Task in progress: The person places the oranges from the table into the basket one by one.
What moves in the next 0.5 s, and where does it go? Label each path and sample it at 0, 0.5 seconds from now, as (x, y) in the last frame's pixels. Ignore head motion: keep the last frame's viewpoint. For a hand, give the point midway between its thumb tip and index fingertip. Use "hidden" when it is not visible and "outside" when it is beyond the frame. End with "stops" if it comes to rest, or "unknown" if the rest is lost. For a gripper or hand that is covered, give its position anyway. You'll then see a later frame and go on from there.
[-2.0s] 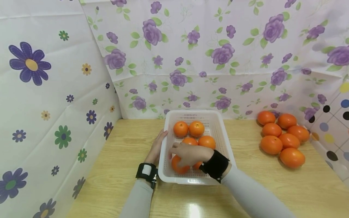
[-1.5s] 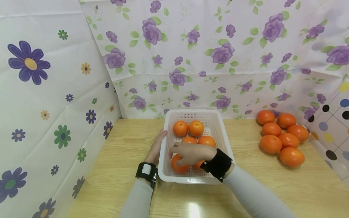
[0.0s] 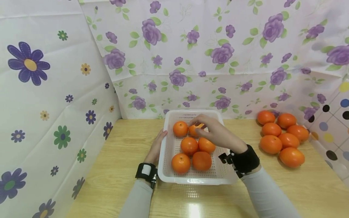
right hand: (189, 128) (203, 121)

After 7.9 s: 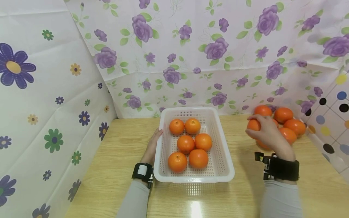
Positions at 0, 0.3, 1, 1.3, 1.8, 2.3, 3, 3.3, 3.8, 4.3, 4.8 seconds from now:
orange: (257, 129) (254, 128) (240, 123) (234, 120) (213, 116) (206, 119) (206, 124) (206, 127) (205, 129) (204, 133) (204, 134)
right hand: (243, 124) (239, 124) (228, 123) (220, 118) (202, 114) (195, 119) (195, 126) (196, 129) (195, 132) (195, 137) (196, 135)

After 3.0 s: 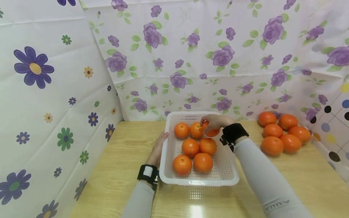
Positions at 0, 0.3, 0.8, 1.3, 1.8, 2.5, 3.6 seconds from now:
orange: (211, 128) (211, 130) (210, 133) (210, 137) stops
right hand: (201, 129) (201, 132) (200, 135) (200, 140) (201, 138) (200, 134) (220, 112)

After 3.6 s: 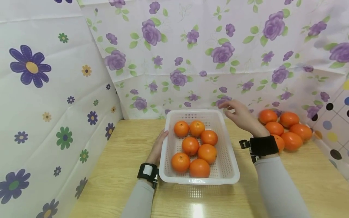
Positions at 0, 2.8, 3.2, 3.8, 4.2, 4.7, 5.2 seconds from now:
orange: (274, 144) (270, 145) (269, 144) (265, 136) (263, 133) (256, 130) (246, 125)
right hand: (220, 110) (276, 129) (276, 133) (269, 127) (254, 127) (247, 126) (241, 127)

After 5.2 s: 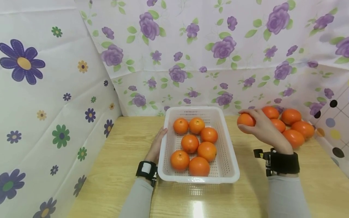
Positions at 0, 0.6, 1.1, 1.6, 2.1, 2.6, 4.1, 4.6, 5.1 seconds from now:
orange: (247, 123) (221, 120) (197, 124) (187, 126) (181, 129) (180, 130) (180, 138) stops
right hand: (242, 124) (211, 118) (189, 124) (179, 127) (171, 129) (170, 130) (173, 138) stops

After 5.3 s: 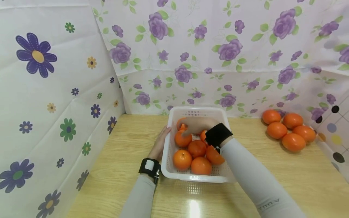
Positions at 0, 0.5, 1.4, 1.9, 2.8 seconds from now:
right hand: (178, 133) (181, 125) (209, 106) (237, 102) (271, 112)

